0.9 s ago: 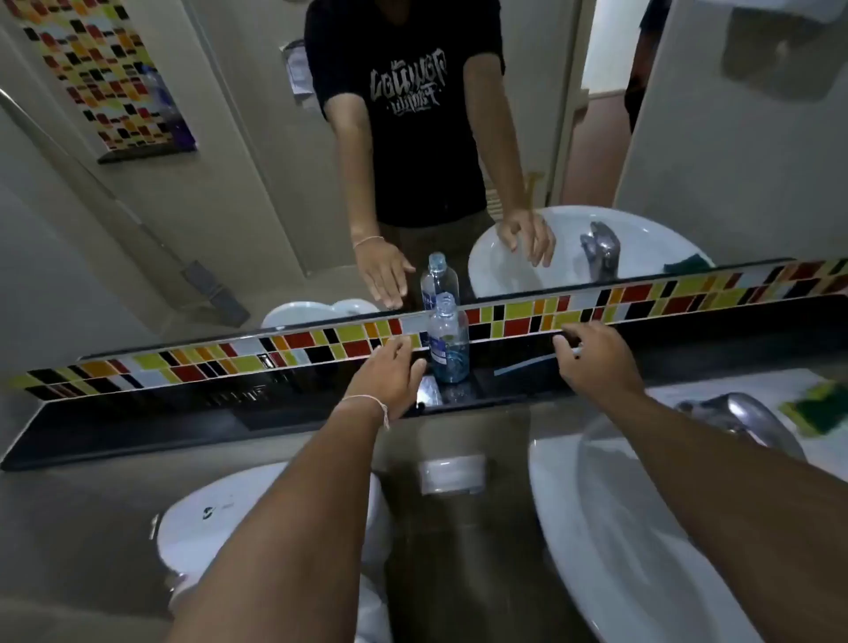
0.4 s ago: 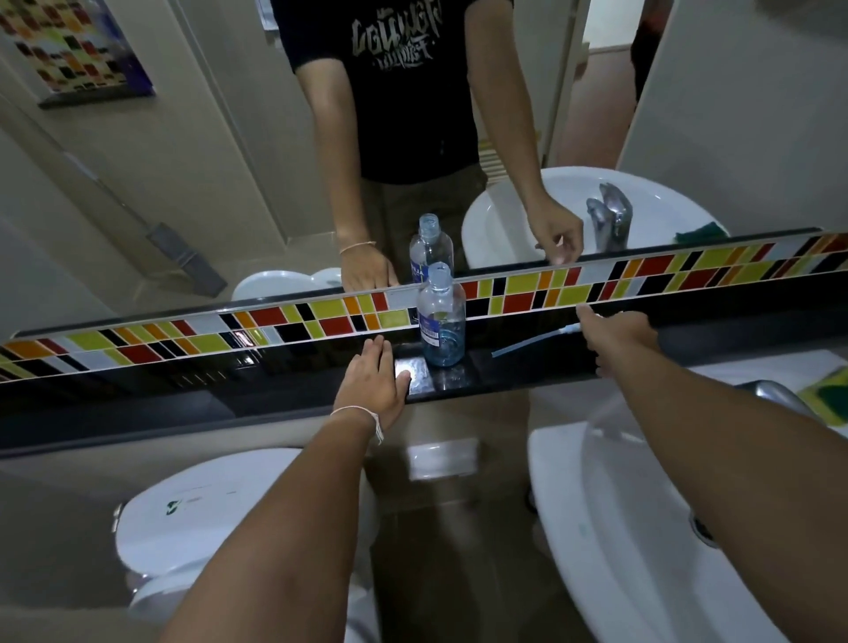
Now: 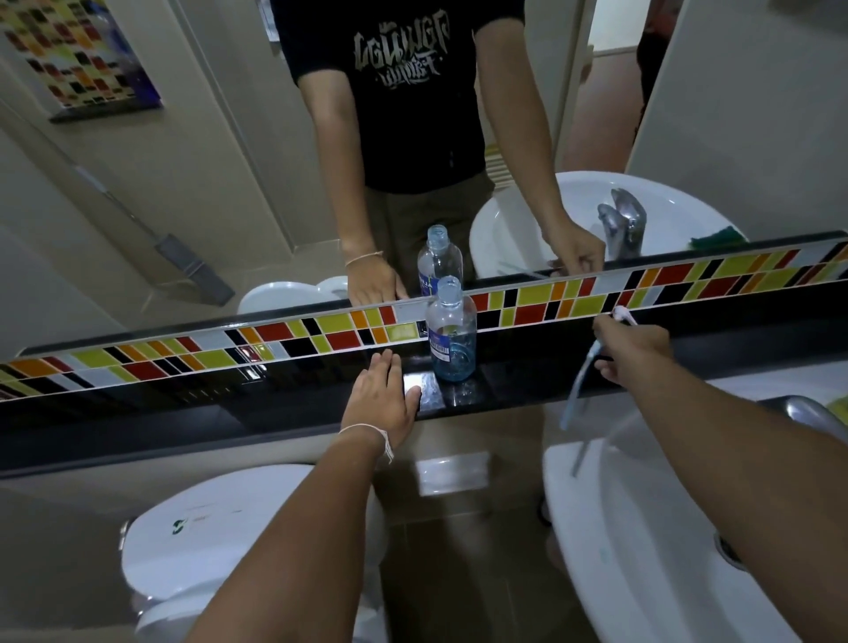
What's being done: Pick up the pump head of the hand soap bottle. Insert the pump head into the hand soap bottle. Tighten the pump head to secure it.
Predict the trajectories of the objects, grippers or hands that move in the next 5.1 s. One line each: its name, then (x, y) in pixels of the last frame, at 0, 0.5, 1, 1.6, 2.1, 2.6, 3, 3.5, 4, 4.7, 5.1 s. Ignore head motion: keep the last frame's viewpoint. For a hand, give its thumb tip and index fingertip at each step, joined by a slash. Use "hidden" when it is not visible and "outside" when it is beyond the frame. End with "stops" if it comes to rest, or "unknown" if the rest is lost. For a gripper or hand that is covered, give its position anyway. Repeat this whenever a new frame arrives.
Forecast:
white pump head with tube: (608, 333) (641, 150) (500, 184) (479, 189) (477, 175) (437, 265) (427, 289) stops
clear hand soap bottle: (452, 335) (452, 335) (434, 330) (434, 346) stops
left hand: (414, 381)/(392, 355) (414, 382)/(393, 352) (414, 381)/(394, 351) (414, 381)/(394, 351) (414, 381)/(394, 351) (415, 381)/(395, 351) (445, 397)/(407, 342) (458, 375)/(433, 346) (447, 378)/(425, 336) (457, 377)/(432, 336) (456, 379)/(433, 340)
right hand: (596, 323)/(602, 336) (630, 163)/(618, 160) (489, 192)/(487, 184) (476, 203)/(490, 232) (470, 190)/(485, 218) (432, 278)/(442, 277) (420, 303)/(437, 285) (409, 287)/(432, 284) (419, 290)/(398, 274) (423, 306)/(424, 286) (428, 305)/(432, 296)

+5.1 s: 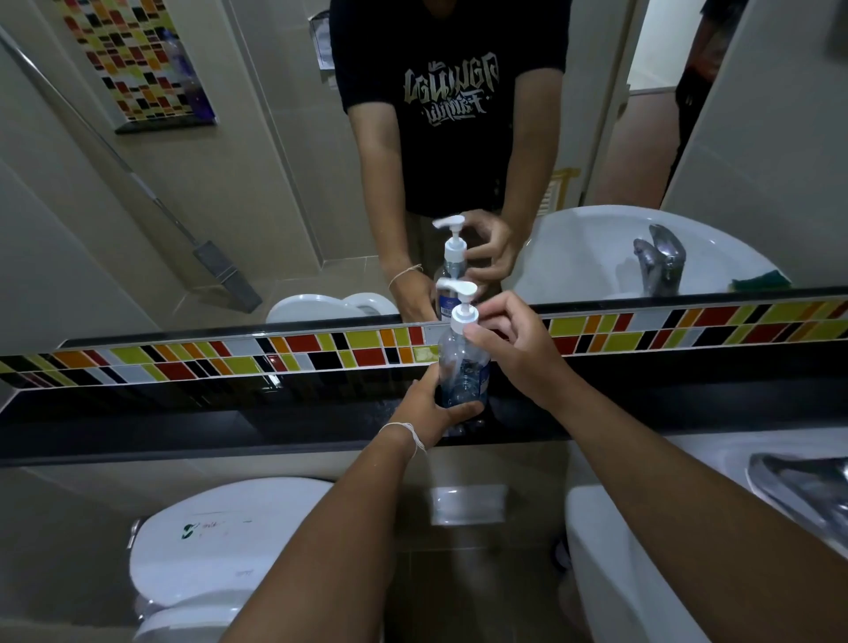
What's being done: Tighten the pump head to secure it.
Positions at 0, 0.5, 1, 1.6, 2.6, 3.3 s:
right hand: (462, 329)/(466, 320) (442, 332)/(469, 305) (460, 319)/(459, 308) (444, 323)/(474, 318) stops

